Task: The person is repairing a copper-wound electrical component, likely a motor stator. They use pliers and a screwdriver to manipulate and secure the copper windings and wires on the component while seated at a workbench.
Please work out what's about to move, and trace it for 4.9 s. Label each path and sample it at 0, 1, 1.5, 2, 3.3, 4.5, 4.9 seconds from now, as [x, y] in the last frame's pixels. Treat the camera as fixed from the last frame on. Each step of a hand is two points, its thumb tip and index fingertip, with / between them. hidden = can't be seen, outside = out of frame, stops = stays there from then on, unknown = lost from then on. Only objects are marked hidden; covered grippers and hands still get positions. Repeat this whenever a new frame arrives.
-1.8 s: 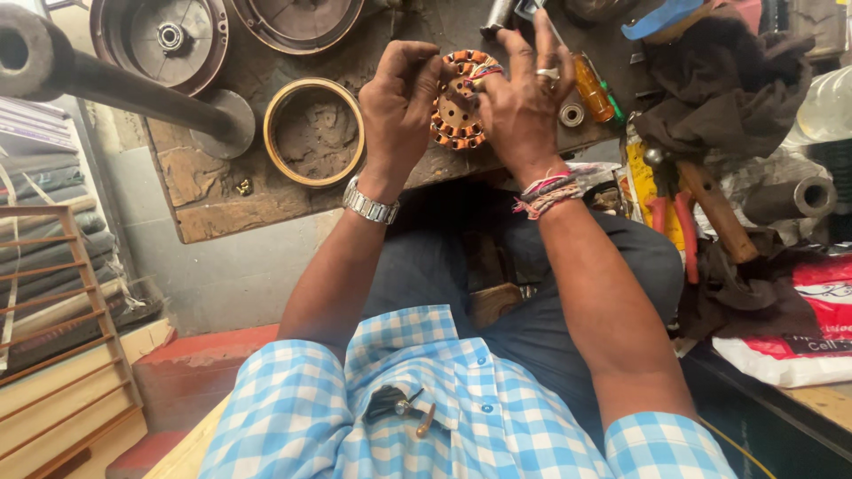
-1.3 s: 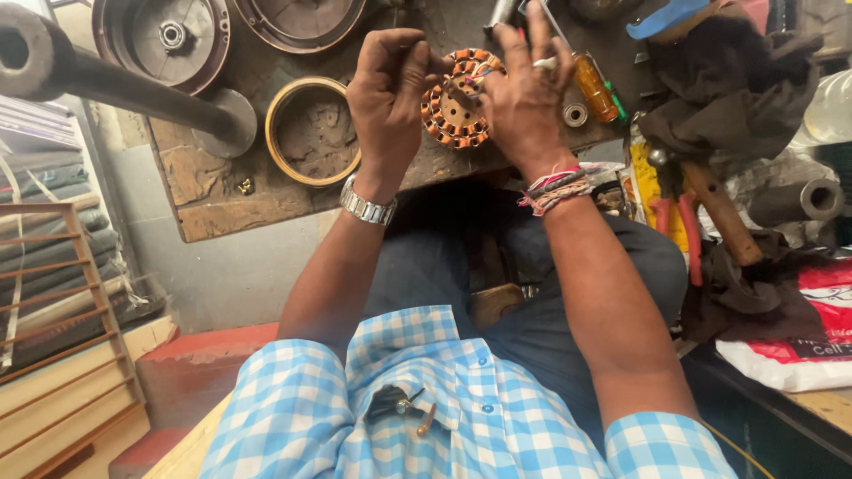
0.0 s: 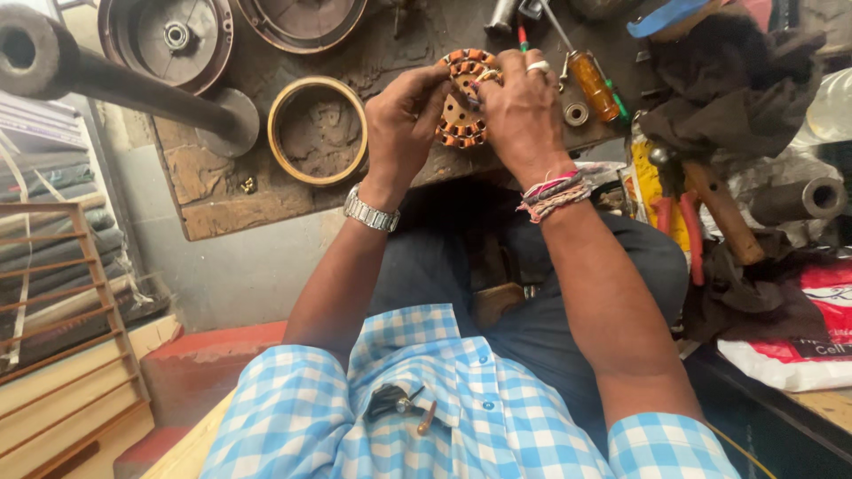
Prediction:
left hand: [448, 88]/[442, 71] [443, 58]/[437, 54] [416, 100]/[410, 81] [442, 101]/[447, 89] [473, 90]/[469, 67] [451, 93]/[448, 65] [468, 107]/[465, 83]

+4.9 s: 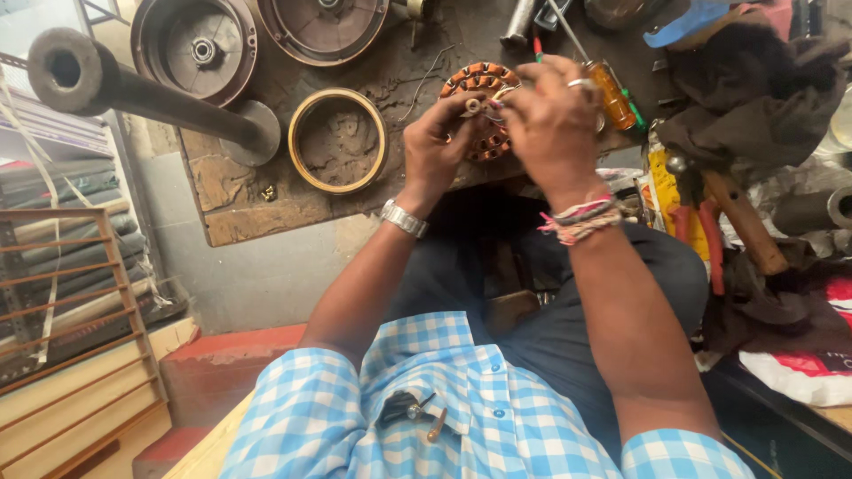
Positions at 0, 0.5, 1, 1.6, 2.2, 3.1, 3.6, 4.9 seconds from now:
small green-handled screwdriver: [630, 101] [630, 101] [630, 101] [630, 101] [623, 98] [614, 94] [617, 98] [570, 84]
left hand: [480, 120]/[477, 97] [487, 125]/[485, 98] [489, 124]/[489, 97] [487, 122]/[491, 95] [497, 116]/[492, 93] [479, 103]/[470, 85] [479, 112]/[477, 102] [471, 115]/[475, 93]
right hand: [507, 114]/[507, 103] [491, 120]/[487, 101] [490, 117]/[498, 110] [493, 105]/[505, 91] [589, 82]/[591, 77] [629, 96]/[627, 80] [627, 105]/[629, 85] [565, 90]/[591, 58]

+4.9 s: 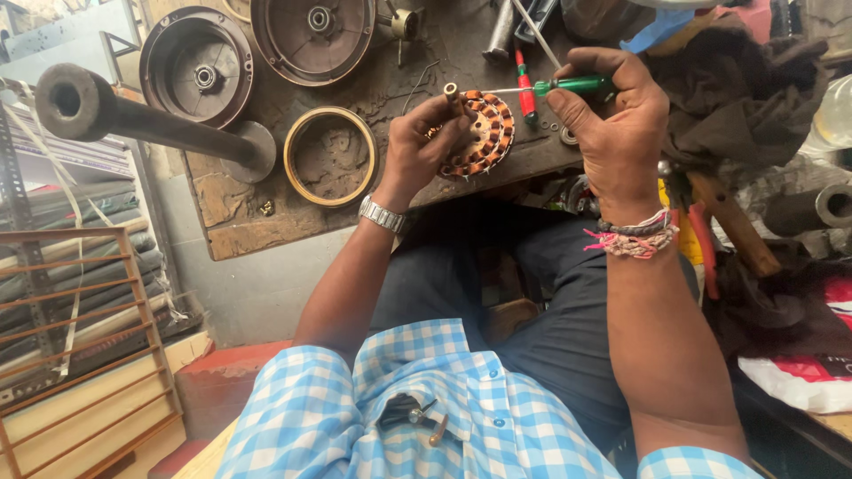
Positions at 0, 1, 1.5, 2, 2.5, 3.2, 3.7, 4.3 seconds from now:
small green-handled screwdriver: [552, 87] [522, 93] [528, 93] [521, 93] [512, 95] [583, 59] [647, 85] [599, 96]
left hand: [462, 121]/[465, 99] [473, 136]/[476, 112] [472, 132]/[472, 108] [472, 130]/[468, 108] [453, 117]/[462, 98] [448, 126]/[449, 108] [466, 106]/[463, 91] [468, 100]/[459, 91]
right hand: [548, 93]/[572, 60] [508, 97]/[528, 60] [526, 91]/[548, 59] [524, 87]/[539, 61] [508, 92]/[524, 62] [565, 52]/[593, 23] [654, 93]/[668, 84] [484, 138]/[488, 122]

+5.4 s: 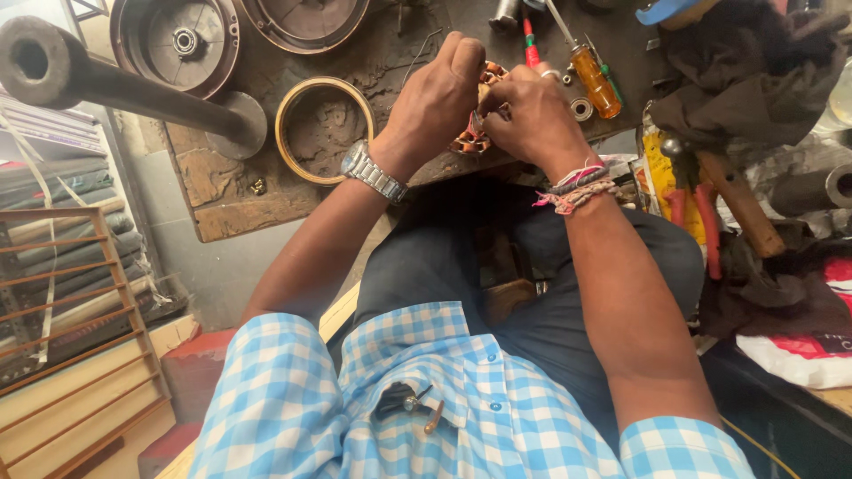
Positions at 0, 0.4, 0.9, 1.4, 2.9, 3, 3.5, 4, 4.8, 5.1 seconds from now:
left hand: [471, 75]/[470, 58] [473, 71]/[474, 57] [476, 73]/[474, 59] [470, 71]/[472, 56] [479, 65]/[473, 56] [483, 66]/[477, 50] [473, 72]/[481, 58] [474, 69]/[471, 62] [462, 57]/[466, 37] [466, 42]/[463, 27]
right hand: [486, 116]/[487, 107] [487, 116]/[493, 107] [485, 114]/[485, 101] [478, 120]/[488, 115] [485, 107]/[494, 111] [486, 102]/[490, 106] [499, 98]/[501, 86] [480, 115]/[489, 96] [485, 114]/[486, 98] [483, 114]/[482, 102]

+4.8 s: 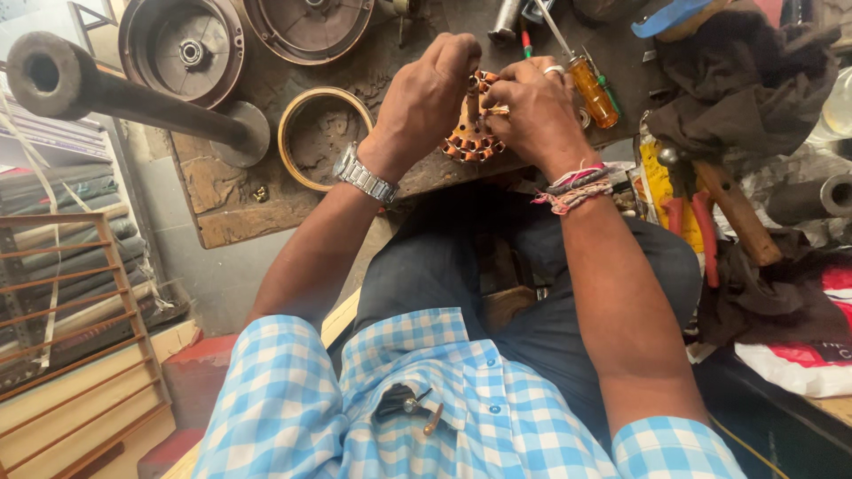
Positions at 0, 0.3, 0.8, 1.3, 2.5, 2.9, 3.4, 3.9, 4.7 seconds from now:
copper-wound motor stator with shaft: [475, 117] [474, 117] [479, 112] [476, 114] [479, 146] [483, 148] [481, 149] [470, 149] [468, 143]
small green-handled screwdriver: [602, 82] [602, 82] [602, 82] [604, 77] [564, 61] [526, 74] [515, 78] [502, 94] [505, 84]
left hand: [466, 69]/[470, 50] [470, 55]/[467, 41] [450, 104]/[442, 84] [445, 109]/[440, 89] [463, 75]/[472, 90] [470, 79]/[479, 91] [474, 84]/[483, 95] [453, 76]/[468, 84] [445, 67]/[462, 78]
right hand: [488, 123]/[489, 108] [486, 123]/[485, 111] [615, 74]/[615, 62] [610, 86]/[622, 68] [552, 66]/[560, 47] [522, 79]/[533, 41] [509, 90]/[516, 50] [494, 107]/[505, 93] [497, 90]/[507, 75]

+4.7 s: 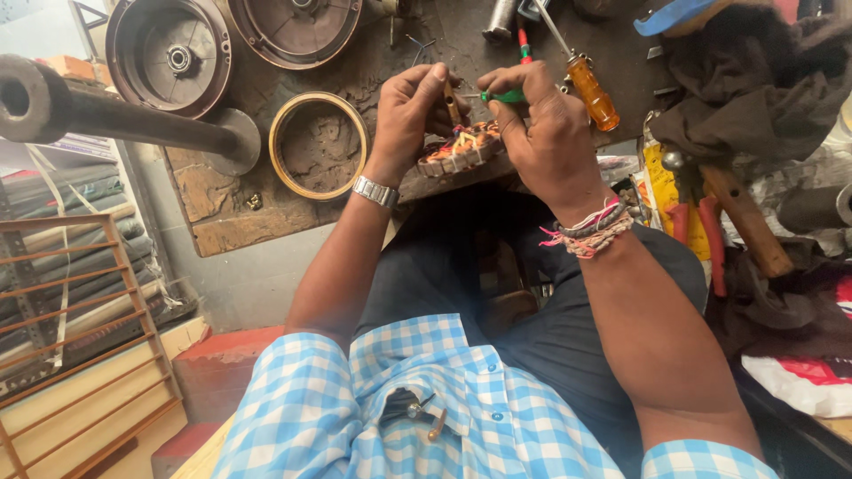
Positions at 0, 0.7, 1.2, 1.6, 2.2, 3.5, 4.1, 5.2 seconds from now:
copper-wound motor stator with shaft: [463, 148] [477, 158] [480, 160] [478, 158] [473, 134] [466, 109] [473, 109] [465, 108]
small green-handled screwdriver: [498, 96] [510, 93] [522, 90] [522, 98] [631, 68] [621, 87] stops
left hand: [438, 70]/[456, 80] [465, 94]/[474, 98] [469, 95]/[474, 100] [460, 89]/[467, 96] [449, 75]/[454, 78] [473, 74]/[464, 70] [477, 79]/[468, 70] [465, 81]/[451, 61]
right hand: [491, 97]/[501, 82] [501, 102]/[509, 58] [515, 85]/[529, 57] [528, 85]/[537, 77] [614, 67]/[634, 56] [476, 112]/[482, 93] [497, 105]/[498, 106] [491, 143]/[491, 122]

